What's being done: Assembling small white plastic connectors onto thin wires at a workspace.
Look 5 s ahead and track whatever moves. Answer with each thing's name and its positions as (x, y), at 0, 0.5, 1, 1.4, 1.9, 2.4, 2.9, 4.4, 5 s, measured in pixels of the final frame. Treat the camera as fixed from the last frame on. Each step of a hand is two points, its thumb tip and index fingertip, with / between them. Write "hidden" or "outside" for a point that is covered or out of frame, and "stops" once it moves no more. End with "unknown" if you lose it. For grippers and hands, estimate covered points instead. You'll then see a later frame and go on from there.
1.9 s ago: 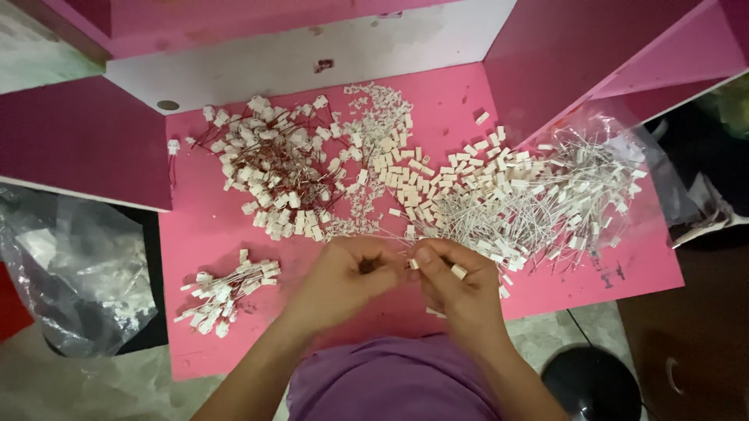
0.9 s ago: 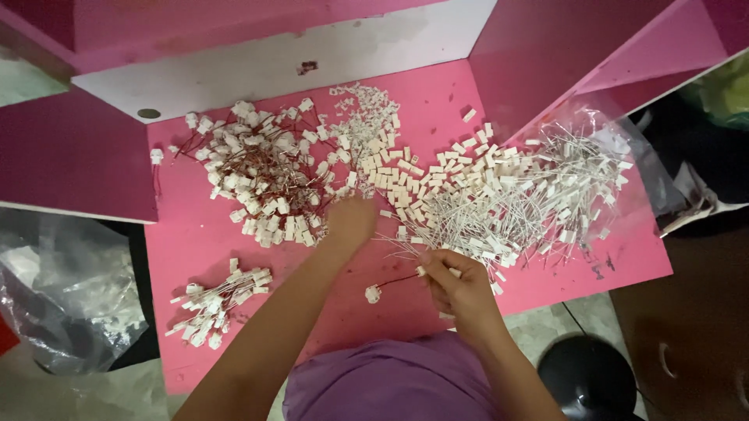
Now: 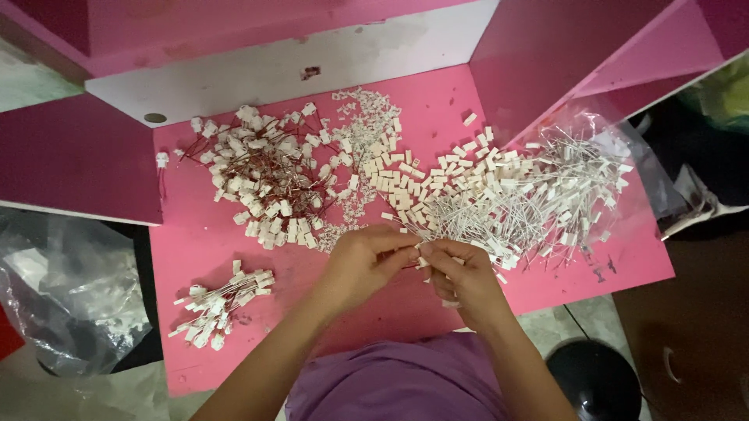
red-wired white connector: (415, 264) (420, 253) (422, 252) (468, 260) (426, 280) (427, 280) (392, 315) (424, 283) (443, 266)
white-wired connector: hidden hidden hidden hidden (406, 264) (377, 251) (403, 248) (413, 247) (416, 250)
handful of cream plastic housings: (456, 263) (468, 261) (470, 261) hidden hidden hidden hidden (505, 256) (509, 258)
left hand: (413, 252)/(418, 237) (416, 263)/(417, 245) (421, 262)/(423, 245) (424, 255)/(423, 246) (403, 269)/(400, 273) (358, 257)/(358, 263) (394, 259)/(395, 259) (426, 257)/(424, 251) (429, 268)/(424, 260)
right hand: (431, 249)/(423, 259) (441, 245)/(434, 244) (440, 243)/(439, 248) (503, 239)/(492, 241) (452, 256)/(445, 255) (449, 240)/(448, 233) (410, 261)/(401, 254) (468, 237)/(456, 240) (476, 232)/(457, 244)

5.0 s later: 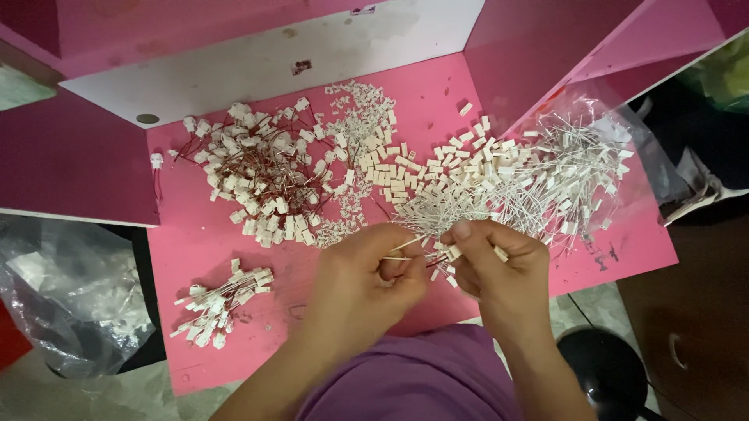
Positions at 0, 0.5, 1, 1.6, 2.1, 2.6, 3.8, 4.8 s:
red-wired white connector: (433, 263) (427, 259) (427, 261) (427, 256) (419, 268) (403, 262) (418, 261) (408, 272)
white-wired connector: (405, 248) (409, 248) (409, 247) (411, 248) (412, 245) (392, 257) (410, 253) (392, 270)
handful of cream plastic housings: (500, 254) (479, 254) (476, 258) (473, 254) (481, 262) (483, 259) (466, 262) (460, 259)
left hand: (417, 267)/(412, 259) (423, 265)/(418, 251) (422, 265)/(418, 248) (419, 257)/(420, 244) (407, 256)/(416, 247) (397, 264)/(396, 255) (408, 270)/(409, 260) (349, 246)/(338, 257)
right hand: (466, 228)/(448, 241) (452, 225)/(435, 245) (445, 232)/(430, 249) (443, 228)/(427, 248) (450, 238)/(431, 231) (451, 236)/(434, 246) (433, 237)/(416, 250) (432, 250)/(426, 257)

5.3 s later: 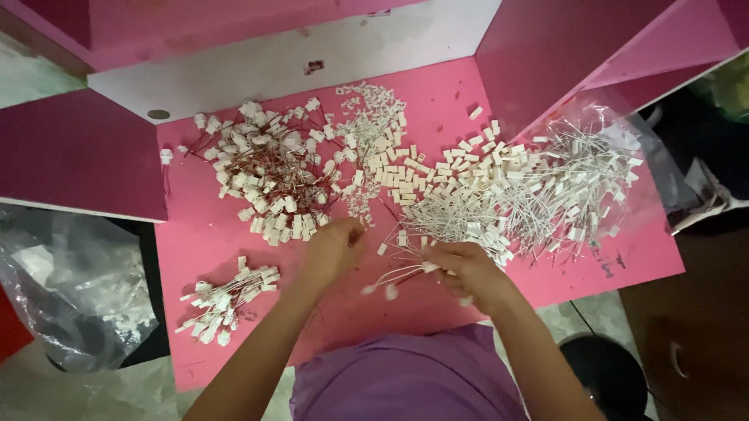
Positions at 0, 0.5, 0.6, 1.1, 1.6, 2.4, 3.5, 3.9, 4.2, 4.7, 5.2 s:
red-wired white connector: (410, 278) (420, 283) (415, 276) (415, 266) (424, 252) (256, 270) hidden hidden hidden hidden hidden
white-wired connector: (392, 277) (409, 280) (405, 273) (409, 266) (345, 269) (270, 272) hidden hidden hidden hidden hidden
red-wired white connector: hidden hidden hidden hidden hidden hidden (394, 223) (385, 235) (401, 242) (405, 236) (393, 270)
handful of cream plastic housings: (452, 274) (450, 275) (450, 275) (448, 277) (471, 257) (457, 266) (434, 276) (444, 265) (435, 264) (431, 271) (429, 291)
left hand: (364, 236)/(363, 234) (373, 218)/(372, 219) (384, 223)/(383, 226) (411, 253)/(420, 237) (419, 263)/(422, 243) (271, 260)/(263, 251) (404, 231)/(385, 221) (370, 246)/(363, 257) (394, 264)/(398, 260) (401, 248)/(398, 239) (400, 232)/(405, 230)
right hand: (428, 251)/(426, 267) (433, 256)/(431, 269) (427, 254)/(421, 259) (426, 247)/(415, 255) (436, 240)/(438, 249) (471, 240)/(454, 241) (422, 244)/(423, 241) (432, 232)/(429, 227) (402, 257)/(395, 261) (404, 266)/(399, 252) (399, 289)/(388, 278)

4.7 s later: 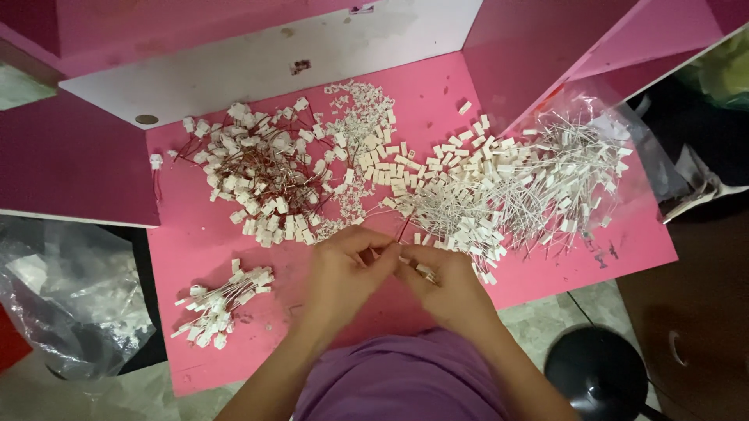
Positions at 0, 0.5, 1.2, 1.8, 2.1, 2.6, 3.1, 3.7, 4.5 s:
red-wired white connector: (399, 239) (387, 273) (414, 252) (412, 251) (393, 255) (400, 269) stops
cream plastic connector housing: hidden hidden hidden hidden (419, 244) (420, 246) (425, 246) (413, 262) (418, 255)
handful of cream plastic housings: (426, 272) (424, 293) (458, 289) (447, 291) (438, 278) (447, 283) (454, 270) (444, 266) (441, 276)
left hand: (394, 250)/(391, 242) (393, 235)/(397, 233) (406, 258)/(404, 255) (401, 260)/(403, 260) (388, 259)/(385, 265) (392, 275)/(389, 280) (388, 272)/(386, 278) (391, 275)/(386, 280) (396, 272)/(395, 274)
right hand: (398, 268)/(393, 255) (393, 292)/(383, 281) (441, 243)/(422, 240) (435, 236)/(417, 234) (441, 244)/(415, 233) (435, 245)/(417, 229) (437, 249)/(427, 235) (419, 269)/(412, 260) (424, 260)/(411, 256)

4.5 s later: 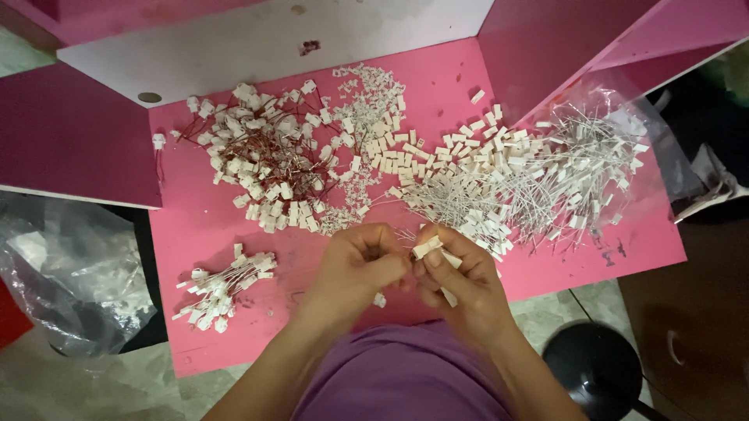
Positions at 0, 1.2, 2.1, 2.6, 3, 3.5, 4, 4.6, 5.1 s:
red-wired white connector: (407, 261) (403, 265) (411, 251) (414, 256) (417, 268) (491, 294) (446, 273) (422, 316) (421, 295)
white-wired connector: hidden hidden hidden hidden hidden hidden (412, 242) (419, 251) (431, 233)
cream plastic connector housing: (427, 247) (420, 251) (424, 249) (421, 255) (422, 265) (519, 286) (462, 272) (440, 283) (432, 285)
handful of cream plastic housings: (451, 269) (449, 254) (451, 271) (444, 281) (444, 294) (463, 281) (475, 273) (458, 292) (461, 275)
left hand: (404, 263)/(402, 265) (366, 218)/(361, 221) (409, 262)/(413, 244) (407, 264)/(414, 243) (414, 276)/(418, 255) (435, 260)/(436, 253) (413, 250)/(412, 258) (420, 267)/(425, 268) (430, 242)/(443, 245)
right hand: (434, 252)/(419, 247) (428, 239)/(423, 242) (440, 244)/(436, 251) (437, 248)/(419, 252) (437, 254)/(417, 268) (522, 273)/(516, 279) (466, 258)/(459, 257) (442, 268)/(427, 266) (433, 274)/(421, 276)

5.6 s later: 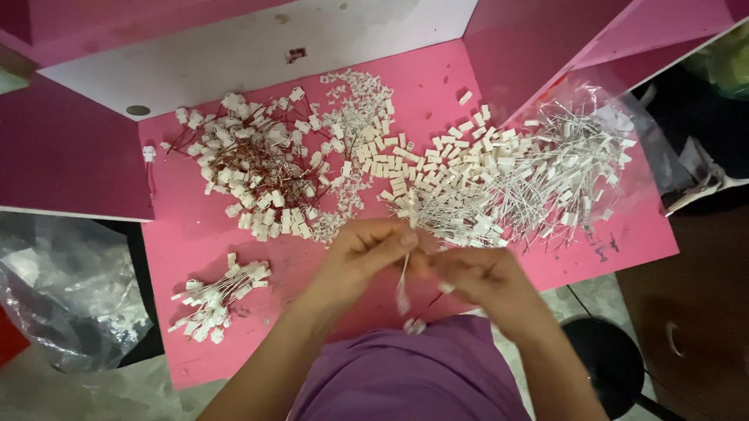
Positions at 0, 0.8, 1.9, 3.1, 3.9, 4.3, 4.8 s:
red-wired white connector: (431, 305) (444, 278) (439, 304) (421, 282) (418, 269) (411, 269) (395, 287)
white-wired connector: (404, 275) (420, 251) (425, 264) (417, 251) (414, 265) (409, 266) (379, 290)
cream plastic connector housing: (446, 288) (464, 261) (448, 278) (437, 266) (426, 262) (415, 268) (419, 278)
handful of cream plastic housings: (467, 270) (497, 258) (482, 260) (471, 266) (464, 262) (450, 268) (452, 273)
left hand: (408, 234)/(426, 243) (422, 249)/(435, 264) (419, 283)/(435, 310) (417, 267)/(412, 270) (405, 279)/(392, 285) (406, 274)/(396, 280) (338, 230)/(339, 228)
right hand: (442, 276)/(428, 271) (463, 238)/(453, 238) (441, 257)/(432, 249) (435, 246)/(432, 257) (433, 247)/(420, 252) (418, 254)/(409, 256) (423, 260)/(415, 274)

